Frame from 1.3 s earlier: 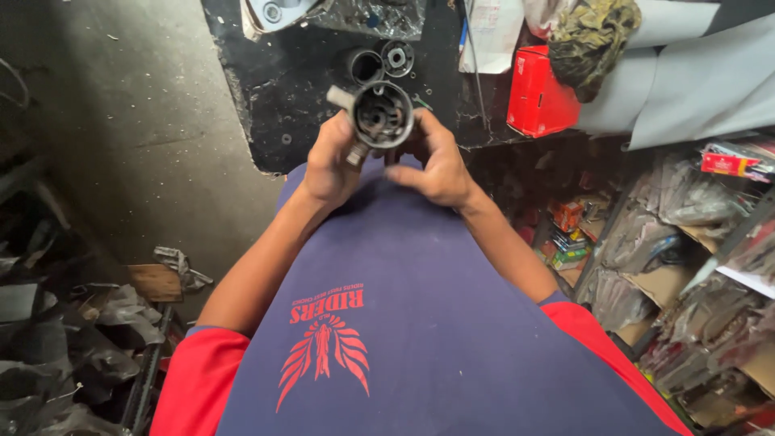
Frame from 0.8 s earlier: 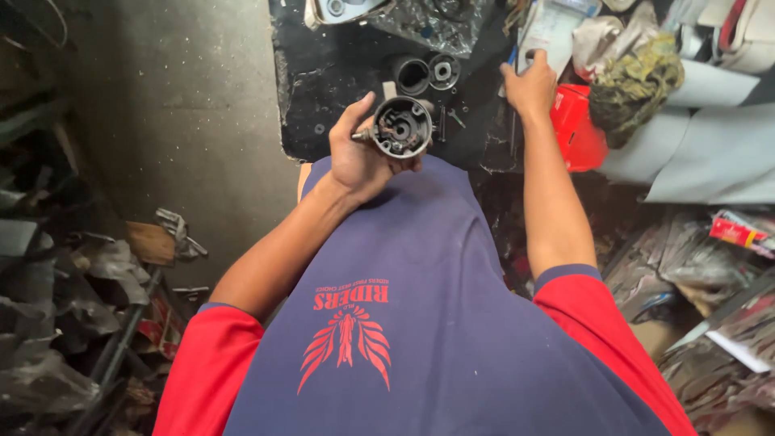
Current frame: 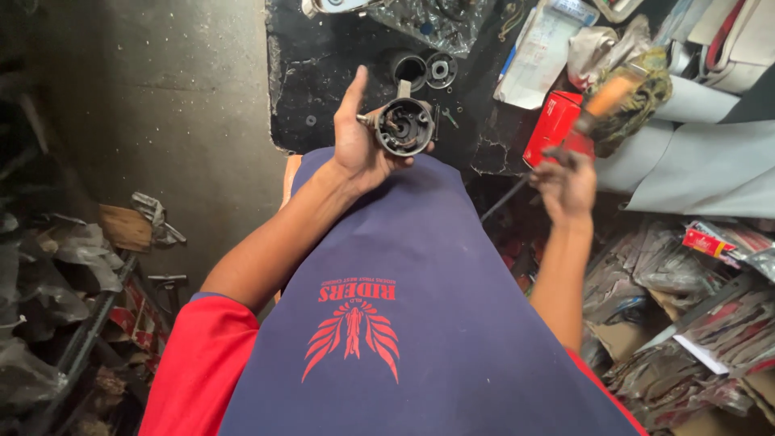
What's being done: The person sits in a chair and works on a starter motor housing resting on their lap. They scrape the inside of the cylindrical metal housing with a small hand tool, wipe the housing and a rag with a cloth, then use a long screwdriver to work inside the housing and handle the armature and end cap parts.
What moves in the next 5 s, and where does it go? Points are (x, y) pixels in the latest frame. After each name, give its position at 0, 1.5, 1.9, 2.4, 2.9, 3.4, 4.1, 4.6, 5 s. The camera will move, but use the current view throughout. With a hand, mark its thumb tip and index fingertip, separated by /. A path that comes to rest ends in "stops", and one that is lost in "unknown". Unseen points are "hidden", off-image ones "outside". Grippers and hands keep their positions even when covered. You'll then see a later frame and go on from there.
cylindrical metal starter motor housing: (403, 126) (372, 131) (373, 163) (376, 162) (380, 165) (375, 166) (378, 165) stops
long orange-handled screwdriver: (559, 150) (505, 247) (504, 244) (504, 242) (514, 245) (527, 240) (520, 235) (550, 246) (525, 195)
left hand: (355, 67)/(430, 109) (318, 75)/(392, 110) (355, 134)/(389, 138) (361, 139)/(388, 142) (369, 156)/(389, 158) (360, 141)/(389, 157) (360, 136)/(389, 153) (353, 116)/(401, 149) (362, 108)/(400, 158)
right hand: (580, 149)/(548, 151) (556, 316)/(555, 279) (562, 311)/(562, 289) (567, 308)/(578, 301) (578, 292)/(560, 270) (605, 287)/(588, 242) (588, 290)/(570, 254) (643, 312)/(634, 263) (570, 219)/(576, 180)

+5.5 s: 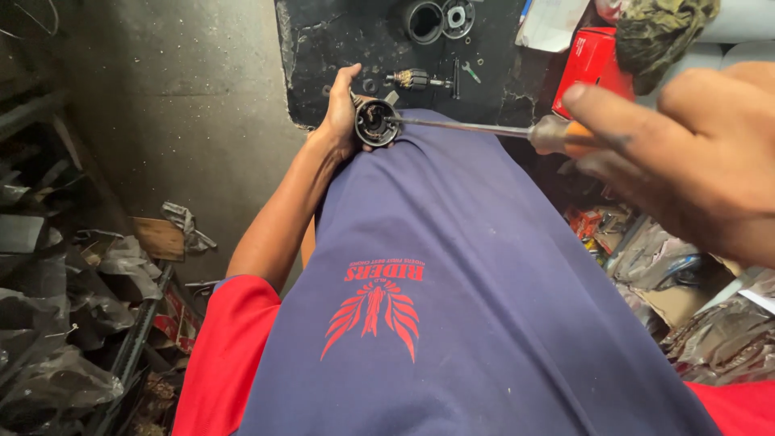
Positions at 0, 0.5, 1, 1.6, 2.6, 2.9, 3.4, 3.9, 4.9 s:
long orange-handled screwdriver: (527, 133) (530, 159) (538, 148) (539, 171) (544, 154) (543, 164) (545, 164) (546, 163) (540, 173)
left hand: (354, 62)/(394, 120) (355, 69)/(392, 125) (352, 63)/(390, 122) (344, 58)/(389, 124) (346, 53)/(385, 119) (347, 53)/(380, 121) (346, 52)/(387, 123) (345, 51)/(383, 122) (347, 48)/(378, 114)
right hand: (599, 167)/(581, 97) (610, 218)/(572, 165) (625, 204)/(631, 126) (637, 225)/(601, 190) (644, 210)/(621, 172) (616, 230)/(625, 150) (631, 241)/(646, 146) (646, 217)/(637, 159) (624, 226)/(584, 200)

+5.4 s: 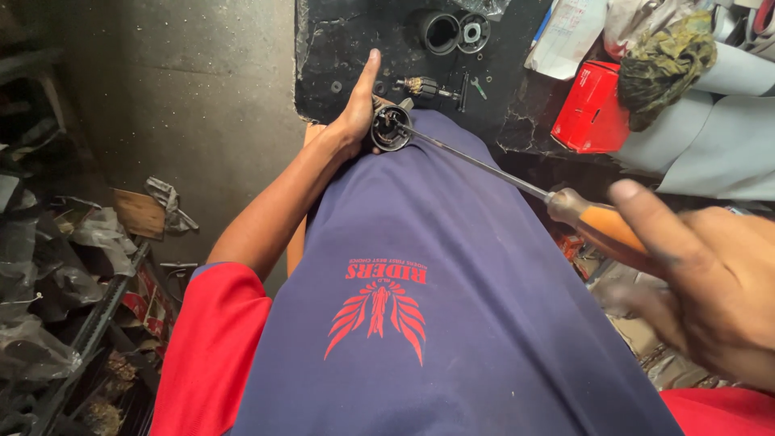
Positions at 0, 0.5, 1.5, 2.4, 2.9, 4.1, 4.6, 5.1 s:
cylindrical metal starter motor housing: (391, 127) (390, 125) (392, 124) (389, 124) (386, 115) (391, 119) (392, 119) (398, 109)
long orange-handled screwdriver: (551, 199) (554, 179) (570, 176) (579, 186) (579, 193) (556, 202) (556, 202) (551, 210)
left hand: (371, 51)/(397, 122) (370, 51)/(399, 123) (368, 49)/(397, 120) (362, 50)/(396, 121) (348, 43)/(409, 115) (352, 48)/(411, 117) (354, 46)/(412, 119) (380, 75)/(397, 96)
right hand: (605, 276)/(618, 215) (639, 243)/(631, 202) (619, 231)/(652, 151) (652, 240)/(665, 208) (672, 249)/(710, 212) (628, 263)/(660, 224) (624, 262)/(653, 223) (624, 252)/(624, 215)

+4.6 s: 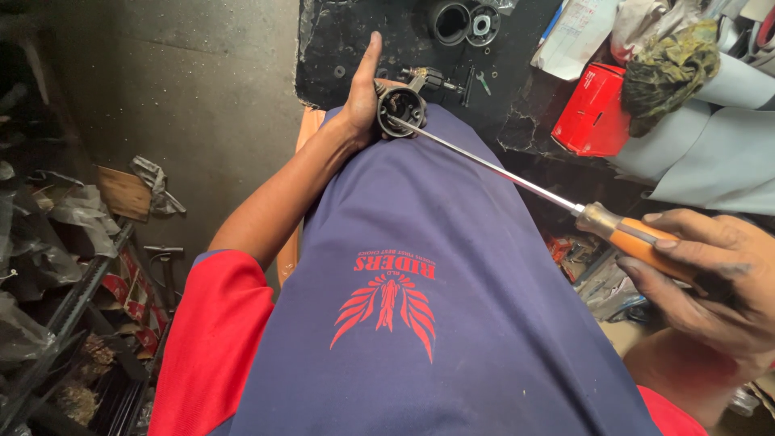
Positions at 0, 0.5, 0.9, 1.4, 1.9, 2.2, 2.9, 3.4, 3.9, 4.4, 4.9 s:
long orange-handled screwdriver: (563, 203) (557, 212) (543, 212) (554, 216) (534, 220) (550, 204) (529, 177) (521, 161) (532, 163) (546, 167) (550, 180)
left hand: (368, 33)/(420, 113) (392, 66)/(407, 90) (393, 83)/(402, 84) (387, 81)/(395, 84) (394, 95)/(398, 94) (379, 73)/(404, 93) (391, 64)/(417, 103) (395, 57)/(426, 107) (400, 54)/(429, 105) (404, 51)/(432, 103) (407, 47)/(434, 103)
right hand: (628, 267)/(661, 228) (629, 257)/(630, 220) (597, 276)/(582, 232) (609, 276)/(594, 233) (580, 270)/(575, 242) (603, 261)/(595, 220) (600, 258)/(560, 208) (596, 252)/(567, 160) (568, 234)/(565, 157) (615, 224)/(599, 181) (608, 244)/(592, 192)

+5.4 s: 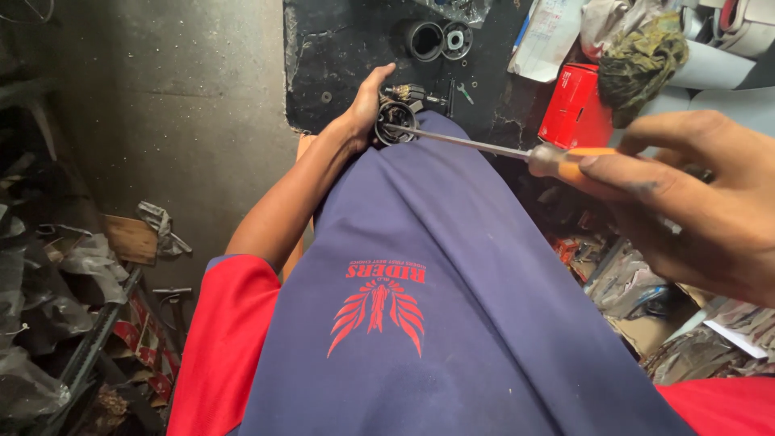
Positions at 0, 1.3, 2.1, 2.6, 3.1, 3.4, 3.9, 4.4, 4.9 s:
cylindrical metal starter motor housing: (395, 122) (400, 118) (400, 116) (401, 115) (399, 114) (399, 112) (395, 111) (392, 96) (382, 85)
long orange-handled screwdriver: (527, 155) (515, 174) (505, 169) (504, 167) (495, 163) (493, 167) (498, 166) (597, 155) (588, 166)
left hand: (389, 62)/(416, 104) (377, 51)/(416, 92) (378, 51)/(416, 84) (380, 50)/(417, 92) (376, 48)/(417, 85) (378, 45)/(416, 83) (376, 42)/(422, 88) (369, 28)/(402, 94) (349, 20)/(405, 73)
right hand: (610, 197)/(584, 155) (587, 238)/(573, 150) (591, 224)/(574, 130) (590, 230)/(566, 126) (609, 188)/(606, 123) (593, 206)/(592, 100) (592, 173)/(590, 133) (729, 209)/(737, 185) (699, 201)/(699, 195)

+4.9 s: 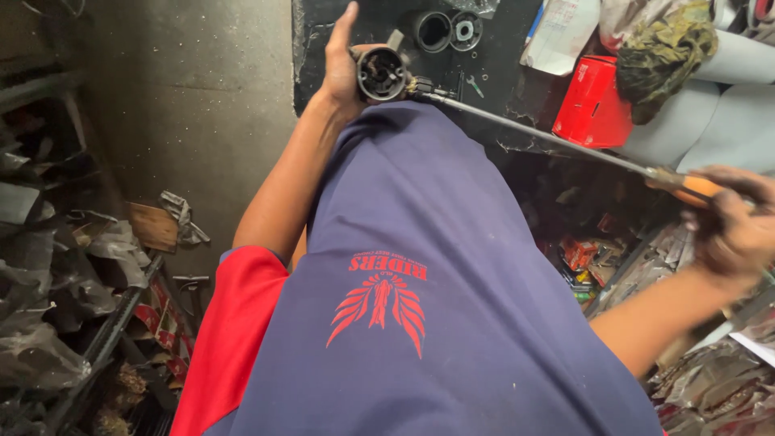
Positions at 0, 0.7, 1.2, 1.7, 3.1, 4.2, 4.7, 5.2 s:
cylindrical metal starter motor housing: (380, 74) (367, 68) (372, 67) (376, 79) (330, 65) (330, 58) (340, 58) (410, 54)
long orange-handled screwdriver: (587, 153) (480, 94) (460, 62) stops
left hand: (346, 6)/(404, 62) (320, 8)/(390, 57) (321, 4)/(396, 50) (336, 13)/(392, 67) (272, 22)/(347, 48) (270, 11)/(347, 37) (284, 3)/(362, 39) (418, 66)/(411, 12)
right hand: (721, 198)/(721, 191) (547, 110)/(541, 107) (495, 65)/(501, 56) (388, 85)/(373, 76) (394, 35)/(397, 35) (384, 39)/(387, 38) (393, 45)/(394, 34) (409, 46)/(383, 48)

